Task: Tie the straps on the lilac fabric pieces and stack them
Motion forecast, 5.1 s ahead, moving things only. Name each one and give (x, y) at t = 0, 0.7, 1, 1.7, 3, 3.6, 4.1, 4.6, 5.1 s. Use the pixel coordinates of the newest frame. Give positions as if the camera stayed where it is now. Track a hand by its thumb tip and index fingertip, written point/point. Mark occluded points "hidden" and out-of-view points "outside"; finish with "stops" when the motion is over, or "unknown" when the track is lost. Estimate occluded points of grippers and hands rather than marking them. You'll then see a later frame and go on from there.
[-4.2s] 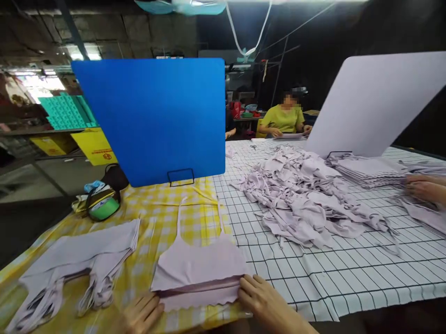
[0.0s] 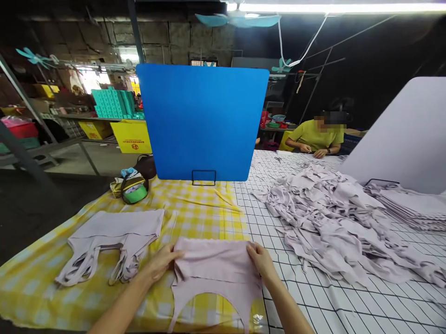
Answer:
lilac fabric top with straps: (216, 268) (211, 254) (211, 250) (214, 252) (209, 252) (209, 251) (213, 251) (210, 249) (208, 248)
left hand: (190, 253)/(189, 252) (182, 230)/(179, 234) (179, 229)/(181, 228) (194, 233)/(198, 223) (257, 297)/(258, 266) (255, 308)/(260, 274) (276, 295)/(275, 307) (258, 269)/(256, 287) (228, 266)/(230, 261)
right hand: (247, 244)/(251, 252) (239, 230)/(240, 237) (240, 227)/(243, 238) (248, 243)/(249, 246) unknown

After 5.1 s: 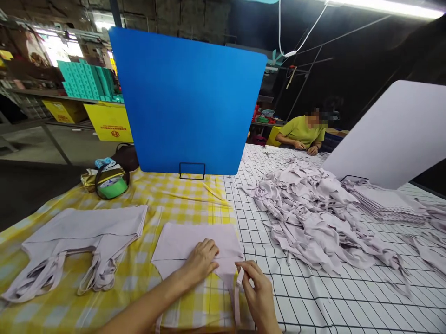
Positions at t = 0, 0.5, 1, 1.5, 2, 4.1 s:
lilac fabric top with straps: (195, 247) (195, 248) (196, 244) (195, 243) (196, 242) (187, 253)
left hand: (216, 264)/(217, 258) (211, 253)/(214, 258) (217, 252)/(217, 255) (217, 252)/(215, 256) (214, 252)/(212, 257) (180, 291)/(183, 252)
right hand: (243, 270)/(233, 265) (231, 258)/(226, 256) (225, 251)/(218, 251) (223, 249)/(216, 251) (220, 249)/(215, 252) (165, 333)/(161, 321)

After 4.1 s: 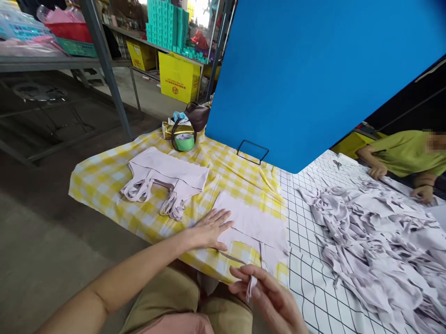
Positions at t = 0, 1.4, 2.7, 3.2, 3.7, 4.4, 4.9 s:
left hand: (226, 251)/(233, 223) (240, 240)/(234, 242) (231, 223)/(230, 226) (233, 221)/(233, 224) (232, 222)/(232, 222) (229, 221)/(233, 224) (218, 200)/(219, 197)
right hand: (255, 288)/(239, 274) (237, 259)/(231, 273) (240, 227)/(236, 229) (242, 223)/(237, 226) (237, 223)/(233, 224) (222, 274)/(223, 261) (255, 272)/(251, 264)

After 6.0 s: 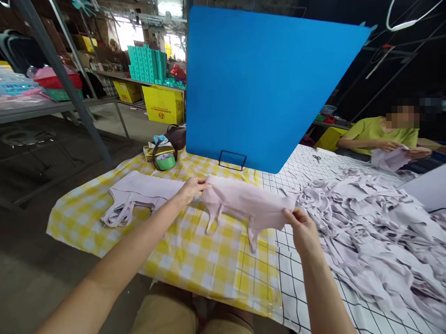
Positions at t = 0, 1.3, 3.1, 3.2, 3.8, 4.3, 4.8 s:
lilac fabric top with straps: (247, 202) (147, 226) (154, 192) stops
lilac fabric top with straps: hidden hidden (355, 263) (347, 265) (228, 254) (230, 254) (231, 266)
left hand: (213, 189)/(211, 190) (92, 187)/(98, 190) (201, 224)/(202, 218) (216, 234)/(215, 228) (206, 231)/(210, 226) (204, 230)/(209, 227) (214, 270)/(214, 259)
right hand: (284, 210)/(283, 213) (202, 234)/(199, 243) (343, 261)/(326, 250) (302, 249)/(289, 240) (248, 260)/(241, 253) (255, 236)/(258, 246) (270, 270)/(268, 270)

